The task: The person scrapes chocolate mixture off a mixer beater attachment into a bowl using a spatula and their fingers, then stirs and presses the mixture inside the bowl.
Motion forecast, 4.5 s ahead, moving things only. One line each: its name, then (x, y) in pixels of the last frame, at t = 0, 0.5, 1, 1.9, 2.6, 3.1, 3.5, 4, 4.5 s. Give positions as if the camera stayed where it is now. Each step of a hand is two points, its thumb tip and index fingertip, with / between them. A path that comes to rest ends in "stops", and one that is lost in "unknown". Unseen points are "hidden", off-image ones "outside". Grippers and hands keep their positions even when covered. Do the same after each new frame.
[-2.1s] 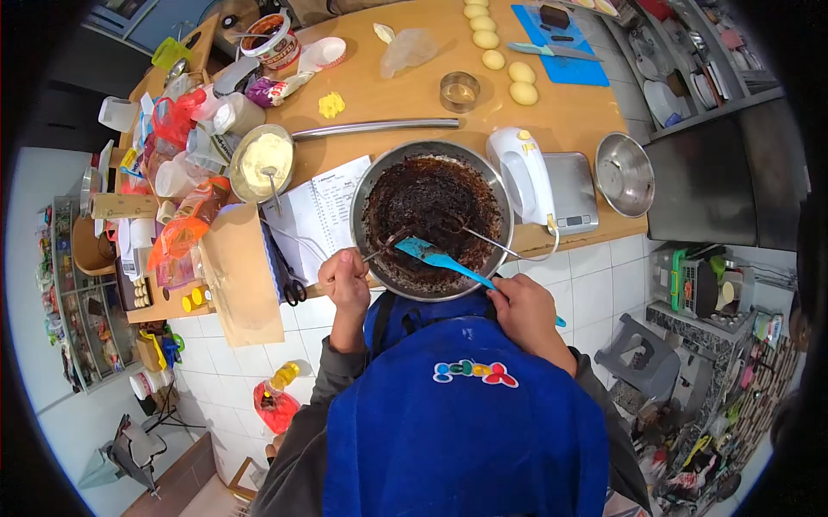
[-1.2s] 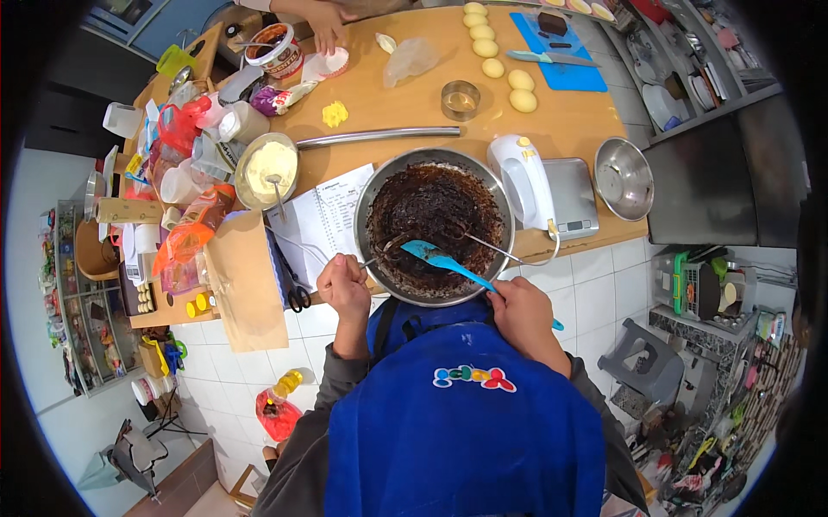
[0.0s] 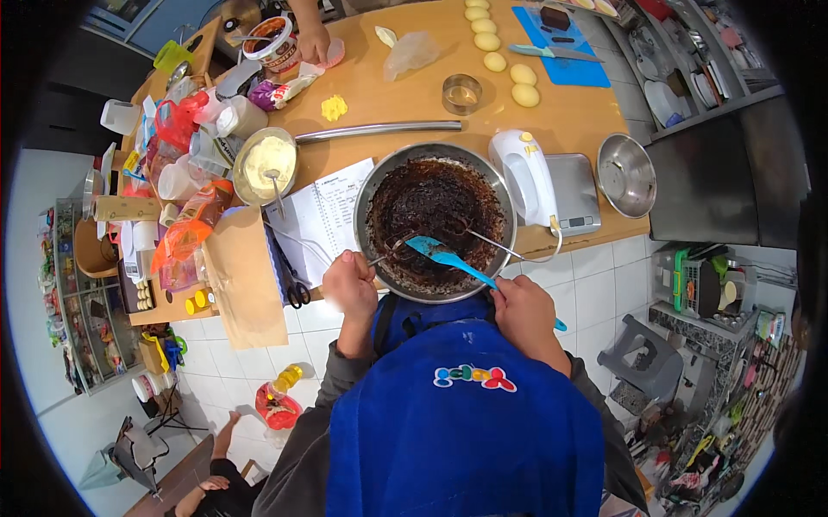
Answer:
left hand: (341, 250)/(352, 280) (349, 249)/(359, 279) (363, 253)/(371, 284) (373, 260)/(370, 284) (358, 255)/(364, 286) (352, 257)/(360, 286) (355, 252)/(361, 283) (348, 255)/(355, 285) (352, 258)/(359, 286)

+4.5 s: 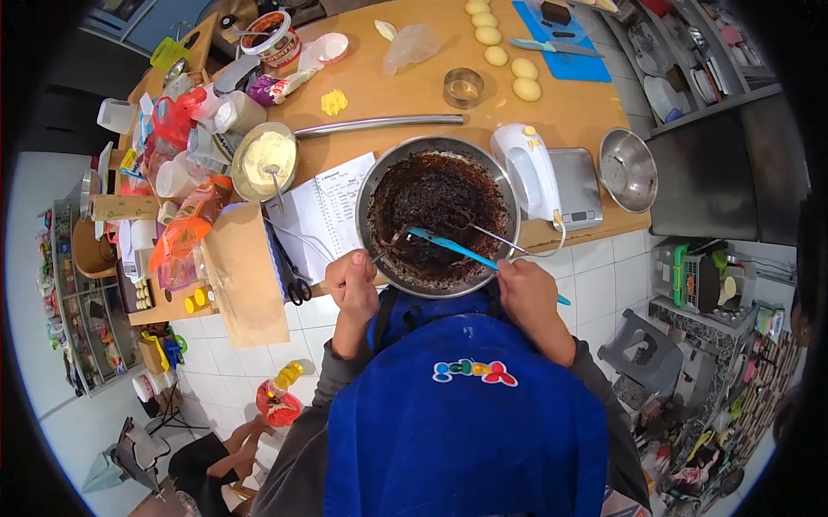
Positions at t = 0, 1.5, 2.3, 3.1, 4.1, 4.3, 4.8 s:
metal mixer beater: (386, 251) (382, 248) (381, 247) (377, 238) (374, 234) (374, 236) (377, 243)
left hand: (355, 254)/(362, 282) (316, 248)/(329, 276) (308, 255)/(327, 281) (304, 254)/(320, 276) (312, 253)/(323, 273) (313, 253)/(323, 272) (311, 247)/(322, 267)
right hand: (497, 274)/(505, 271) (498, 277)/(495, 263) (488, 279)/(486, 275) (487, 274)/(484, 266) (501, 279)/(498, 266) (507, 278)/(503, 262) (500, 268)/(488, 245)

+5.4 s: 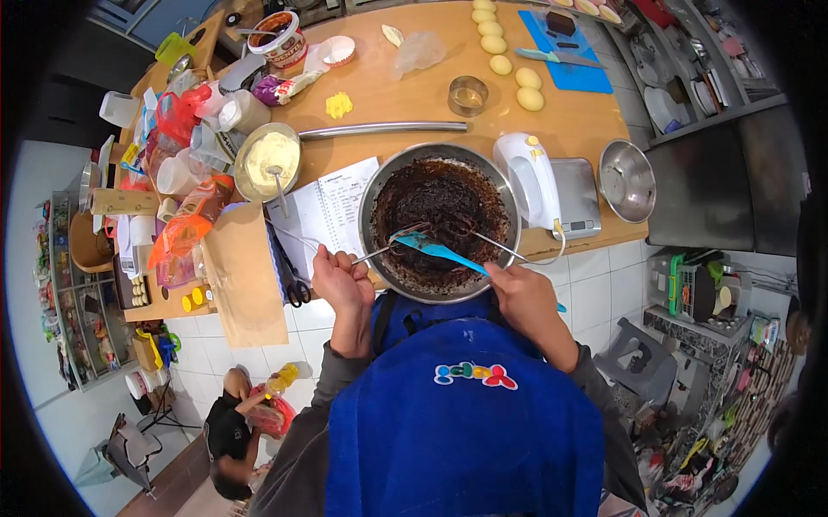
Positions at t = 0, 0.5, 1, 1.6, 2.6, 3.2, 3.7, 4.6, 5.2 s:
blue silicone spatula: (466, 262) (472, 256) (500, 256) (487, 259) (475, 261) (480, 264) (483, 251) (493, 253) (482, 263)
metal mixer beater: (386, 249) (400, 251) (394, 248) (400, 262) (410, 261) (411, 260) (410, 258) (416, 261) (397, 248)
left hand: (317, 245)/(328, 262) (338, 240)/(349, 269) (372, 255)/(365, 282) (400, 284)/(374, 302) (408, 276)/(384, 298) (407, 268)/(385, 293) (401, 258)/(383, 284) (413, 275)/(379, 285) (362, 232)/(361, 261)
right hand: (498, 283)/(488, 267) (501, 277)/(490, 256) (533, 279)/(526, 267) (518, 276)/(510, 264) (508, 281)/(496, 261) (515, 281)/(503, 263) (517, 272)/(506, 255) (525, 262)/(517, 255) (513, 280)/(506, 270)

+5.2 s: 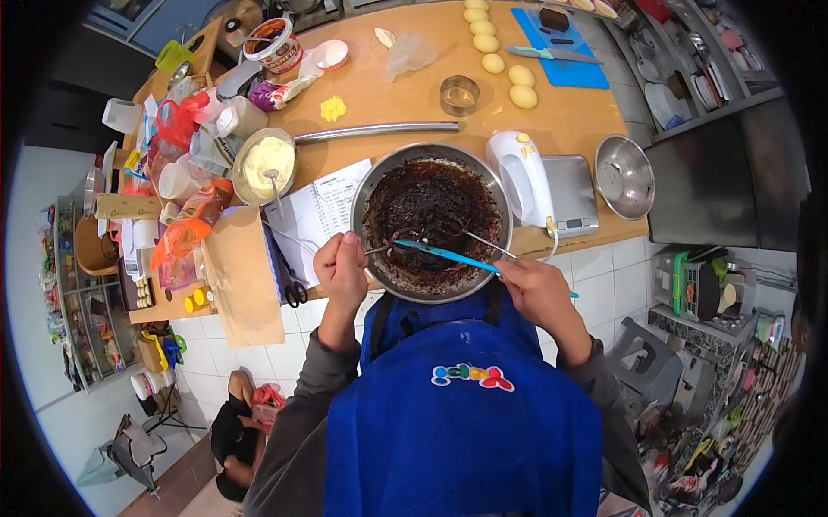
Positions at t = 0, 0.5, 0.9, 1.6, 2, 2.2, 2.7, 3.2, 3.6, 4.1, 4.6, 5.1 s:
blue silicone spatula: (474, 262) (479, 262) (473, 263) (478, 266) (477, 265) (481, 267) (474, 264) (493, 265) (496, 263) (500, 259) (506, 253) (502, 250)
metal mixer beater: (386, 248) (384, 248) (383, 248) (385, 253) (389, 261) (386, 264) (397, 267) (399, 266) (402, 266) (408, 264) (415, 268) (414, 269)
left hand: (351, 233)/(351, 262) (351, 247)/(351, 273) (359, 257)/(360, 269) (371, 267)/(356, 285) (384, 280)/(363, 297) (388, 286)/(364, 302) (396, 301)/(375, 310) (417, 311)/(384, 317) (423, 317)/(393, 320) (428, 318)/(400, 319) stops
right hand: (505, 280)/(498, 269) (515, 280)/(505, 266) (510, 282)/(501, 269) (509, 280)/(503, 268) (509, 285)/(503, 270) (509, 284)/(508, 270) (496, 281)/(500, 270) (523, 283)/(526, 273) (521, 278)/(522, 263) (524, 271)/(525, 258) (531, 268)/(535, 257) (521, 264)/(523, 257)

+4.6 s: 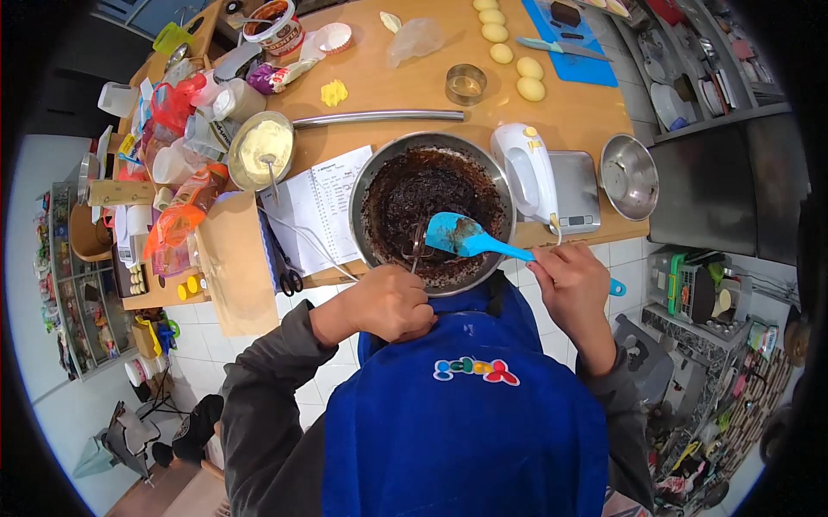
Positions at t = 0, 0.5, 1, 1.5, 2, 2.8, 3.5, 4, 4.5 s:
blue silicone spatula: (510, 249) (504, 245) (501, 248) (488, 246) (508, 253) (479, 260) (468, 248) (488, 245) (493, 249)
metal mixer beater: (415, 261) (415, 263) (418, 263) (417, 259) (403, 254) (388, 247) (388, 244) (397, 242) (402, 251)
left hand: (431, 319)/(404, 316) (432, 316)/(402, 316) (432, 321)/(417, 316) (435, 317)/(425, 310) (410, 270)/(390, 289) (370, 237)/(368, 271) (369, 239)/(360, 273) (388, 244)/(371, 273) (401, 256)/(380, 280)
right hand: (534, 265)/(539, 255) (523, 261)/(525, 253) (516, 259)/(515, 251) (488, 256)/(492, 248) (528, 268)/(531, 265) (503, 275)/(509, 275) (499, 260)/(498, 261) (522, 257)/(521, 255) (521, 258)/(525, 258)

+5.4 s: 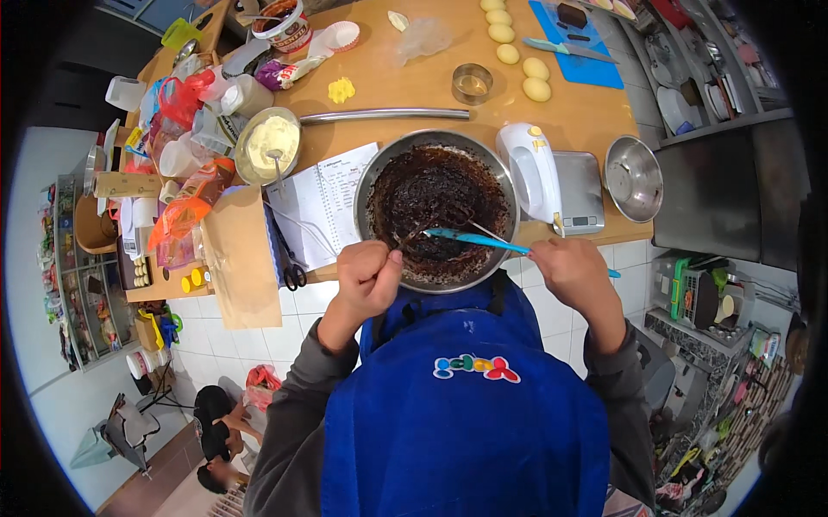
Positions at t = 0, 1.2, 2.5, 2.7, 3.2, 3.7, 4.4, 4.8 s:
blue silicone spatula: (505, 246) (484, 254) (481, 241) (473, 239) (468, 255) (478, 244) (472, 258) (481, 257)
metal mixer beater: (402, 244) (393, 236) (394, 233) (390, 230) stops
left hand: (397, 253)/(375, 277) (348, 226)/(348, 258) (311, 218)/(332, 240) (310, 218)/(332, 239) (305, 223)/(324, 243) (304, 227)/(323, 247) stops
right hand: (539, 258)/(537, 259) (508, 270)/(515, 268) (503, 266)/(507, 271) (503, 269)/(504, 271) (495, 279)/(498, 279) (506, 273)/(505, 275) (496, 280)/(501, 280) (508, 281)/(515, 282)

